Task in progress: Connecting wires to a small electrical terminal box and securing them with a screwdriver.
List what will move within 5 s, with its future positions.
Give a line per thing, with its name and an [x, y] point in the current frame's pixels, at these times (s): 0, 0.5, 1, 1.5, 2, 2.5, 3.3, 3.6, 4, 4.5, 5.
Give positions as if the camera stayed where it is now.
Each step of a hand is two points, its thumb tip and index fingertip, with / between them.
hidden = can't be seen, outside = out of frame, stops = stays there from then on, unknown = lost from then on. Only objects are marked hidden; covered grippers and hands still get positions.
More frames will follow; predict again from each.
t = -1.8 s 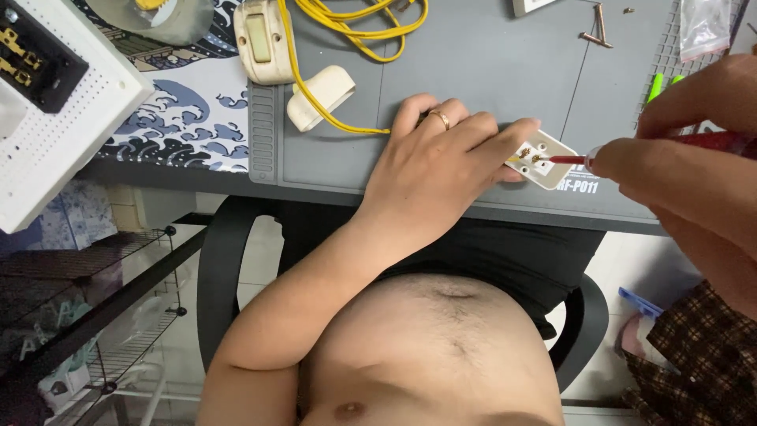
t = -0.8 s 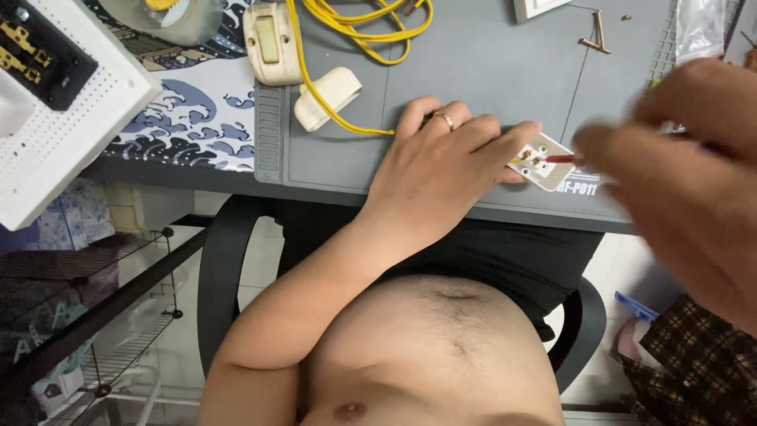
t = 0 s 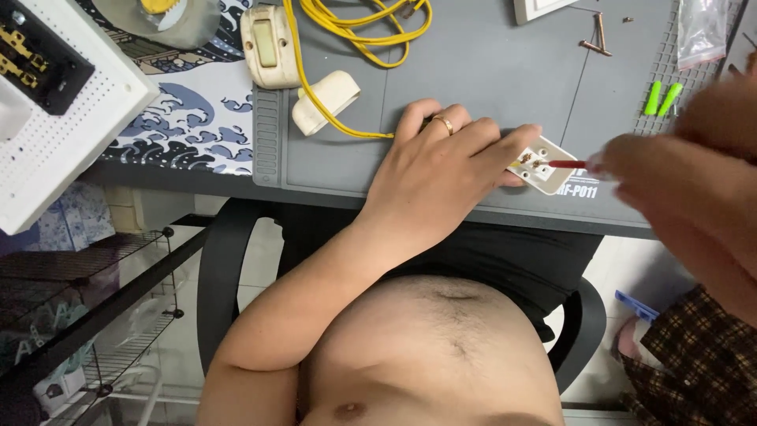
small white terminal box: [543, 166] [547, 163] [554, 162] [549, 164] [535, 158] [563, 151] stops
red tester screwdriver: [615, 164] [632, 169] [608, 194] [585, 217] [562, 208] [600, 233] [637, 265] [649, 296] [644, 315] [642, 313] [630, 316]
yellow two-core wire: [343, 128] [341, 127] [348, 128] [352, 135] [352, 141] [374, 147] [378, 155] [385, 160] [382, 163] stops
left hand: [516, 175]/[524, 132] [517, 175]/[530, 131] [529, 180]/[545, 127] [511, 161]/[532, 139] [515, 158]/[532, 164] [539, 188]/[554, 194] [546, 229]/[549, 226] [548, 234]/[542, 239] [545, 236]/[543, 243] [552, 240]/[544, 249] [556, 243]/[549, 248]
right hand: [601, 204]/[621, 161] [619, 197]/[591, 157] [713, 201]/[709, 197] [548, 192]/[564, 165] [547, 180]/[555, 168] [577, 199]/[584, 176] [560, 233]/[560, 238] [559, 252]/[582, 239] [568, 255]/[575, 247] [579, 252]/[580, 251] [583, 252]/[584, 247]

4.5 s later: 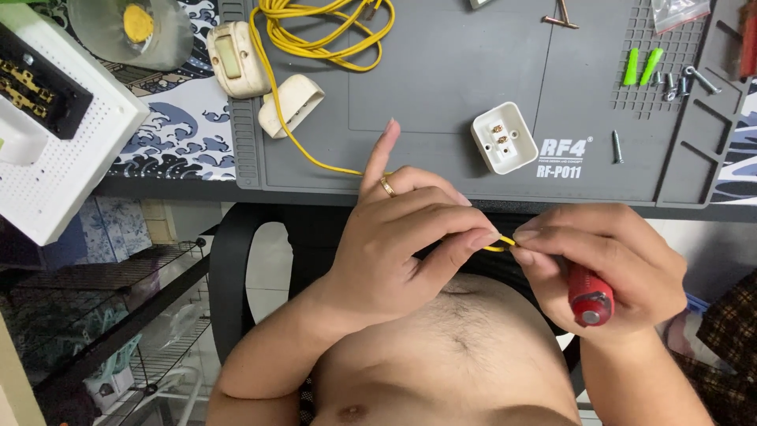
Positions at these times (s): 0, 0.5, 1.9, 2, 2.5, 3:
red tester screwdriver: [589, 296] [578, 300] [541, 216] [539, 217] [530, 220] [541, 224]
left hand: [485, 226]/[485, 237] [491, 230]/[489, 235] [491, 136]/[491, 139] [486, 132]/[490, 141] [489, 145]/[474, 150] [489, 140]/[473, 139]
right hand: [527, 237]/[528, 237] [530, 238]/[534, 233] [516, 169]/[513, 168] [515, 172]/[513, 167] [515, 170]/[510, 168] [510, 197]/[506, 161]

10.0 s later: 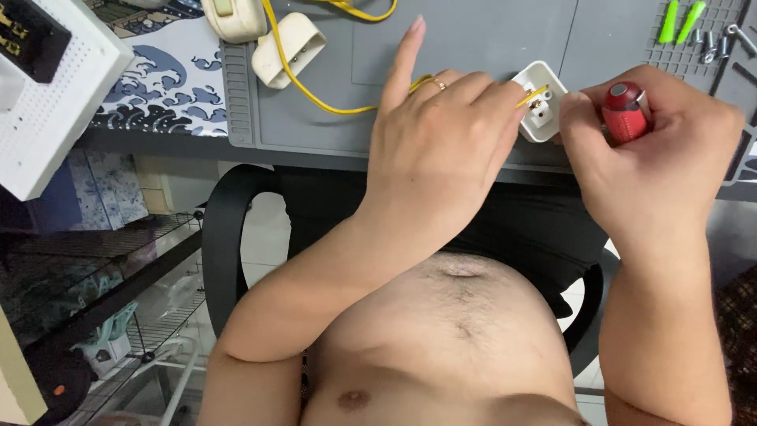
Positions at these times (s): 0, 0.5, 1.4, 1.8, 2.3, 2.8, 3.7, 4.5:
small white terminal box: [539, 102] [540, 104] [537, 94] [543, 126] [556, 231] [551, 246] [537, 204] [515, 162]
red tester screwdriver: [626, 111] [622, 108] [593, 119] [638, 140] [723, 222] [709, 237] [664, 231] [579, 252]
yellow two-core wire: [330, 109] [331, 107] [330, 112] [327, 121] [323, 114] [324, 119] [318, 119] [303, 122]
left hand: [518, 99]/[498, 122] [499, 94]/[501, 124] [482, 133]/[503, 131] [512, 144]/[512, 135] [459, 223]/[490, 218] [472, 240]/[482, 243] [478, 204]/[485, 198] [478, 169]/[483, 166]
right hand: [589, 102]/[591, 129] [586, 110]/[602, 151] [574, 120]/[612, 160] [588, 120]/[585, 130] [588, 205]/[591, 206] [589, 220]/[589, 235] [584, 185]/[598, 220] [588, 166]/[575, 183]

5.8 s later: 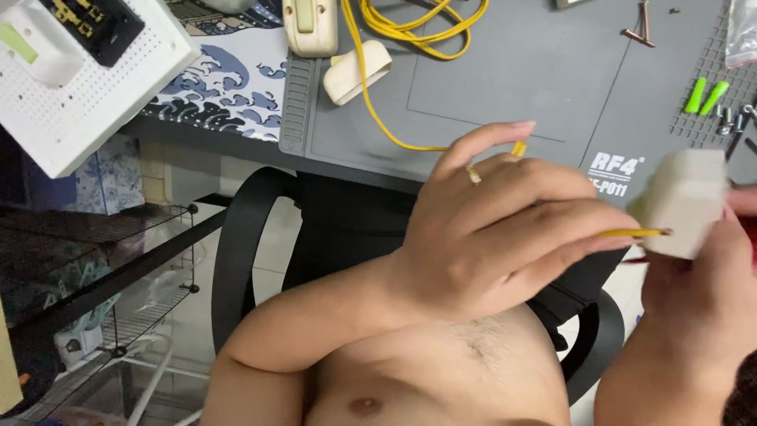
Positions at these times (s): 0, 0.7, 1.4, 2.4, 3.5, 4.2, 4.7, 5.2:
small white terminal box: [683, 204] [624, 191] [558, 178] [568, 170] [578, 175] [558, 179] [563, 181] [572, 181]
red tester screwdriver: [748, 237] [676, 281] [593, 231] [603, 224] [602, 215] [677, 256] stops
yellow two-core wire: [402, 146] [404, 146] [382, 147] [391, 140] [400, 139] [388, 143] [391, 143] [396, 142]
left hand: [610, 224]/[621, 215] [573, 187]/[594, 204] [521, 163]/[536, 185] [543, 147]/[539, 180] [550, 150]/[546, 173] [517, 163]/[524, 174] [509, 165]/[522, 183] [528, 161]/[533, 181]
right hand: [669, 219]/[661, 240] [669, 207]/[654, 282] [593, 194]/[594, 222] [595, 198]/[600, 227] [592, 206]/[604, 233] [690, 278]/[709, 250] [655, 278]/[713, 241] [652, 286]/[671, 241]

